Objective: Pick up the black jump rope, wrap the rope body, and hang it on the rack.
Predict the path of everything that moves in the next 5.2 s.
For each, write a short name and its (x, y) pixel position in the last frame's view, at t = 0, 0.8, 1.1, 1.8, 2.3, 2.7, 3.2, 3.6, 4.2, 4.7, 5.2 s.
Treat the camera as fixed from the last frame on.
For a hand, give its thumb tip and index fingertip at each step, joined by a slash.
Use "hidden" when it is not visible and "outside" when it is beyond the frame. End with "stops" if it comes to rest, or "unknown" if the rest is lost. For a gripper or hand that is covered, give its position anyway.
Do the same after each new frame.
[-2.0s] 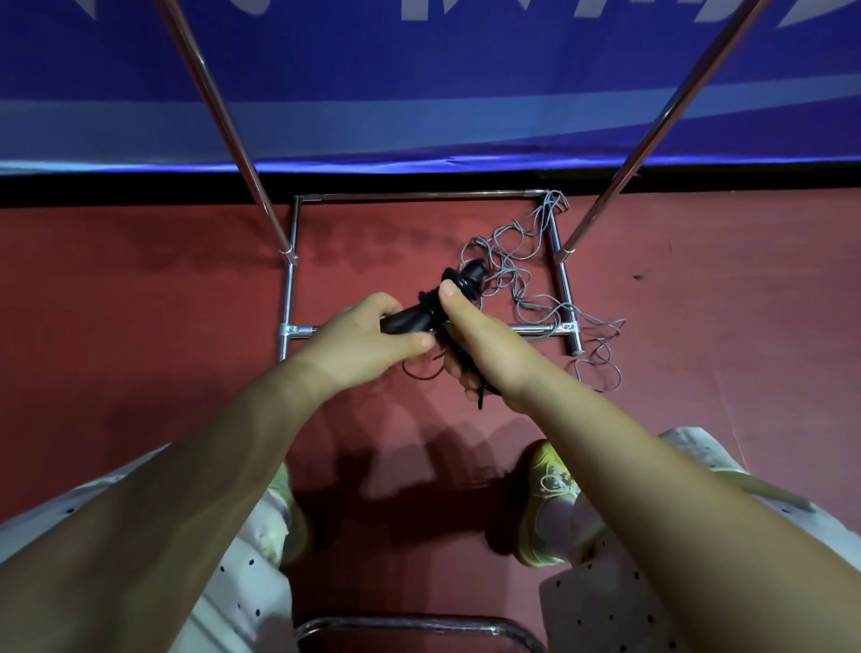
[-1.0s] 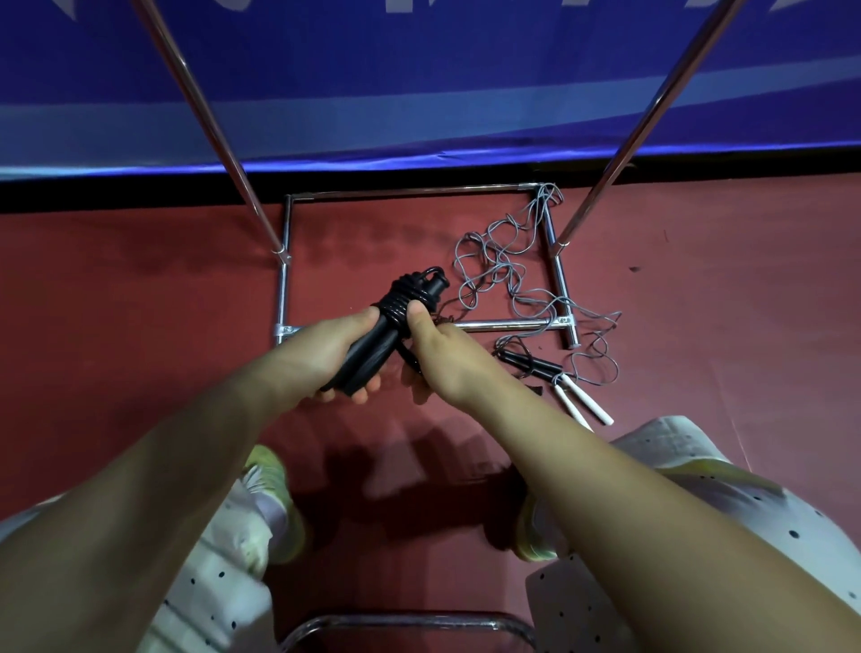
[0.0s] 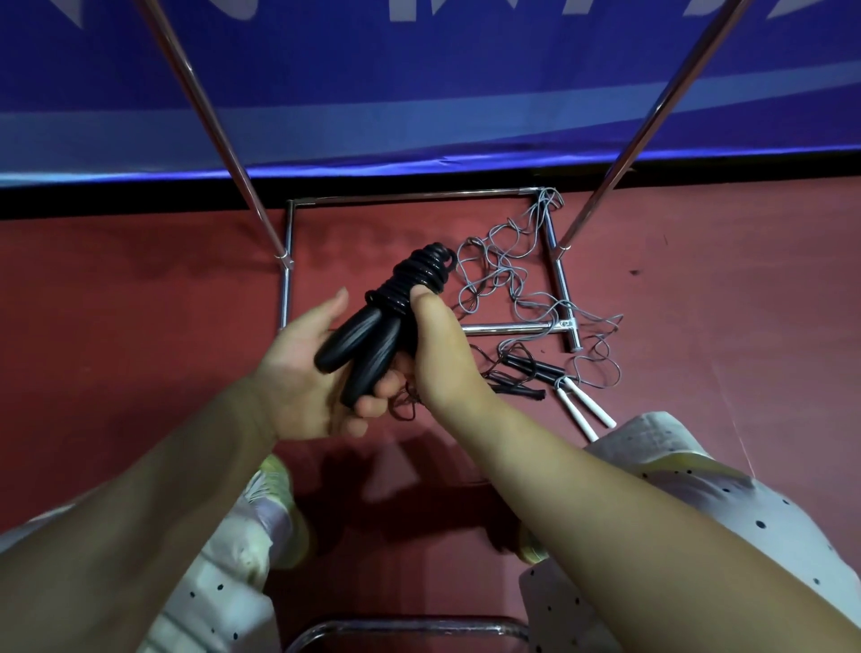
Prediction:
black jump rope with thick handles: (390, 315) (418, 334) (430, 337) (455, 318) (445, 314) (431, 309) (397, 273) (402, 275) (434, 286) (442, 290) (431, 282)
left hand: (355, 288)/(407, 368) (394, 312)/(401, 376) (397, 313)/(389, 363) (411, 311)/(482, 384) (409, 299)/(449, 367) (396, 293)/(435, 355) (363, 270)/(407, 321) (365, 267)/(412, 322) (411, 297)/(408, 317) (409, 282)/(442, 361) (390, 263)/(428, 357)
right hand: (401, 288)/(380, 336) (435, 331)/(417, 396) (430, 321)/(412, 386) (469, 307)/(450, 356) (454, 293)/(440, 361) (443, 287)/(441, 362) (451, 305)/(433, 335) (447, 312)/(440, 339) (432, 295)/(436, 349) (448, 296)/(449, 326) (446, 288)/(433, 330)

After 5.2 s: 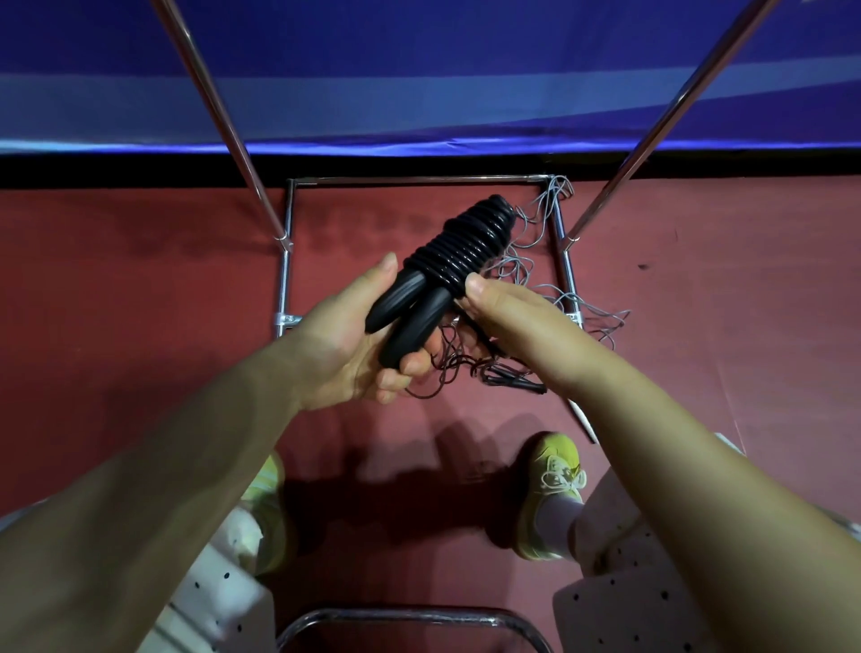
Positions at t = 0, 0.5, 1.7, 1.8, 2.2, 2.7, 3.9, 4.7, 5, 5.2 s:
black jump rope with thick handles: (444, 273) (425, 266) (463, 285) (467, 283) (467, 285) (411, 208) (443, 254) (454, 271) (449, 270) (450, 256)
left hand: (401, 251)/(438, 354) (387, 249)/(426, 301) (448, 343)/(438, 299) (458, 345)/(443, 305) (424, 274)/(479, 355) (368, 214)/(433, 276) (394, 246)/(420, 291) (414, 261)/(472, 363) (400, 249)/(446, 352) (405, 231)/(431, 331)
right hand: (460, 280)/(443, 323) (461, 296)/(442, 332) (442, 280)/(454, 357) (446, 287)/(467, 352) (466, 282)/(460, 336) (490, 251)/(470, 343) (447, 306)/(442, 335) (452, 275)/(453, 323) (450, 287)/(448, 327) (443, 288)/(472, 335)

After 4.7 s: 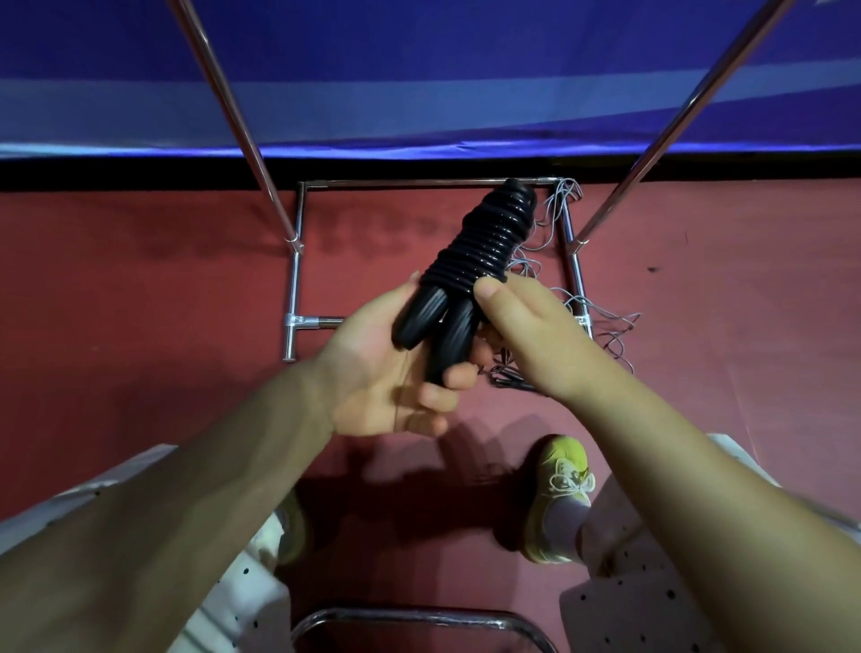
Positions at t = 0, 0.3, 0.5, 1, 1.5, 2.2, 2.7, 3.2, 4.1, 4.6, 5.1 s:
black jump rope with thick handles: (468, 272) (462, 271) (464, 257) (429, 181) (404, 204) (432, 224) (424, 226) (465, 252) (463, 247) (442, 221) (468, 259)
left hand: (428, 262)/(485, 363) (414, 250)/(459, 353) (420, 233)/(443, 331) (394, 208)/(441, 253) (379, 217)/(410, 254) (403, 225)/(447, 274) (388, 210)/(438, 270) (443, 283)/(459, 250) (416, 238)/(473, 324) (390, 214)/(447, 283) (447, 280)/(427, 287)
right hand: (466, 276)/(466, 324) (463, 288)/(461, 327) (457, 289)/(484, 336) (471, 317)/(456, 361) (577, 181)/(541, 265) (504, 235)/(457, 283) (451, 283)/(451, 309) (434, 273)/(422, 312) (509, 263)/(490, 316) (486, 232)/(437, 305) (457, 264)/(462, 334)

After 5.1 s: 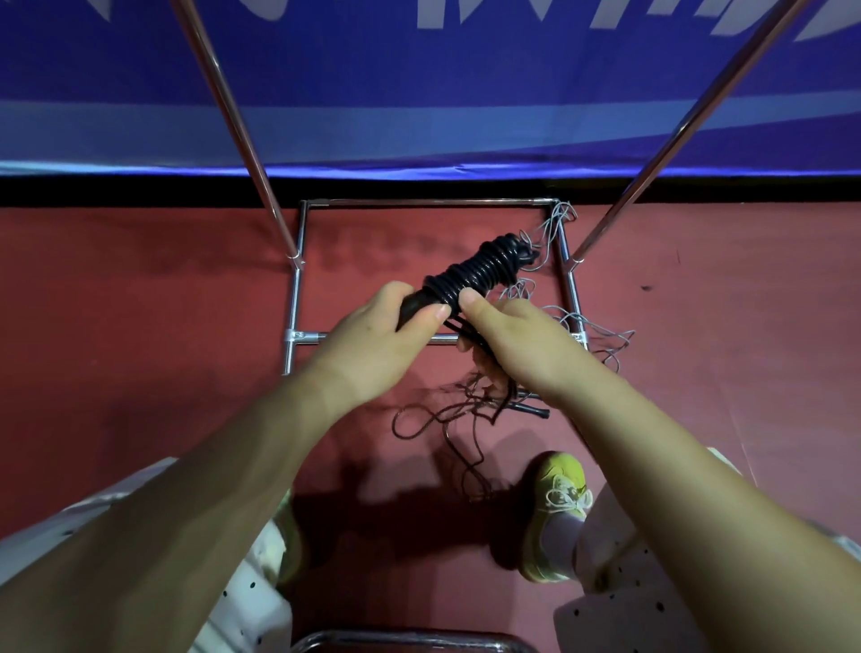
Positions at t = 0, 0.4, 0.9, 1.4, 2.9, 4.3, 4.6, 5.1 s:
black jump rope with thick handles: (468, 280) (467, 285) (453, 297) (455, 290) (458, 303) (449, 305) (463, 313) (468, 337)
left hand: (448, 300)/(428, 306) (453, 337)/(423, 302) (426, 275)/(449, 358) (448, 311)/(421, 323) (438, 306)/(412, 326) (433, 283)/(431, 357) (465, 349)/(433, 333) (443, 294)/(494, 419)
right hand: (458, 285)/(462, 351) (460, 282)/(474, 337) (458, 295)/(470, 363) (457, 277)/(446, 356) (456, 297)/(447, 372) (456, 311)/(470, 368) (458, 286)/(454, 352) (484, 328)/(457, 344)

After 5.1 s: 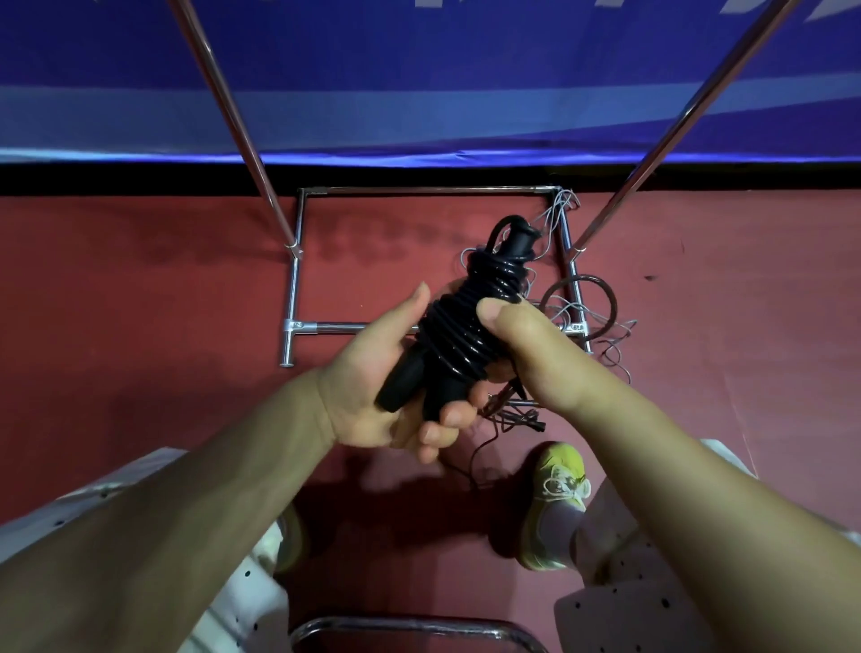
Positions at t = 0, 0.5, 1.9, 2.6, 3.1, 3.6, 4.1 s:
black jump rope with thick handles: (463, 326) (468, 317) (376, 239) (418, 244) (371, 212) (366, 209) (360, 207)
thin black jump rope with slim handles: (503, 420) (503, 420) (454, 364) (455, 379) (441, 370) (430, 369) (445, 364)
left hand: (437, 281)/(489, 409) (460, 309)/(438, 361) (350, 216)/(400, 274) (383, 220)/(466, 267) (338, 194)/(421, 228) (333, 188)/(420, 222) (326, 195)/(410, 227)
right hand: (479, 316)/(453, 333) (449, 302)/(464, 351) (654, 173)/(625, 210) (469, 292)/(473, 304) (490, 280)/(479, 264) (496, 307)/(458, 268) (494, 232)/(501, 268)

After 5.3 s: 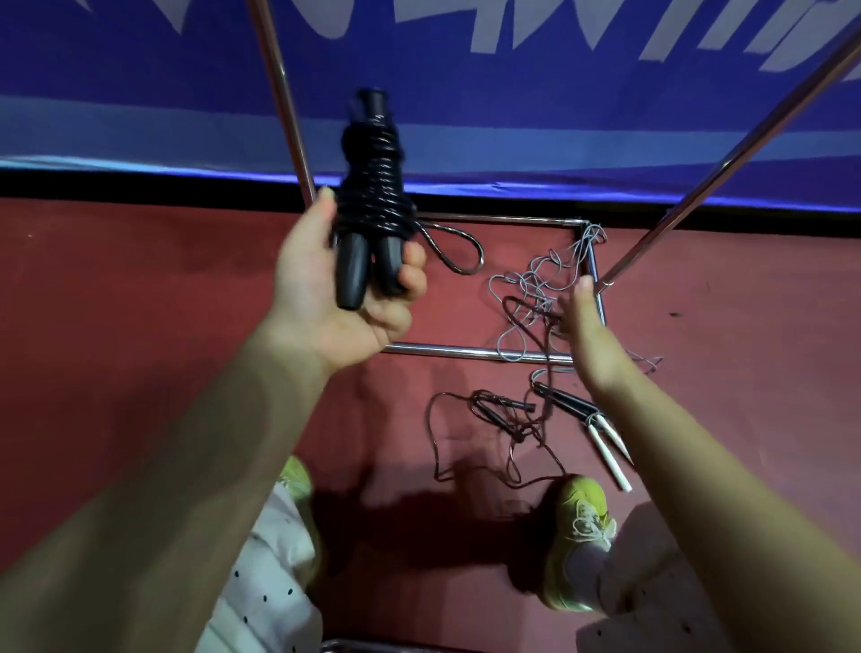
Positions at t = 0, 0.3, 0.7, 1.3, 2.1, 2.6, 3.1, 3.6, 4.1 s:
black jump rope with thick handles: (373, 199) (446, 259) (435, 249) (487, 283) (483, 338) (474, 354) (469, 339) (470, 344) (474, 392)
thin black jump rope with slim handles: (503, 409) (518, 419) stops
left hand: (336, 188)/(413, 220) (416, 237)/(471, 289) (402, 231)/(468, 267) (463, 261)/(496, 321) (488, 312)/(518, 300) (482, 306)/(516, 352) (486, 285)/(528, 333) (479, 314)/(505, 316) (490, 350)/(522, 318)
right hand: (578, 267)/(544, 292) (558, 240)/(498, 275) (498, 360)/(502, 317) (586, 250)/(558, 236) (551, 270)/(545, 275) (538, 279)/(539, 279) (579, 243)/(581, 265) (561, 286)/(541, 276) (562, 334)/(548, 337)

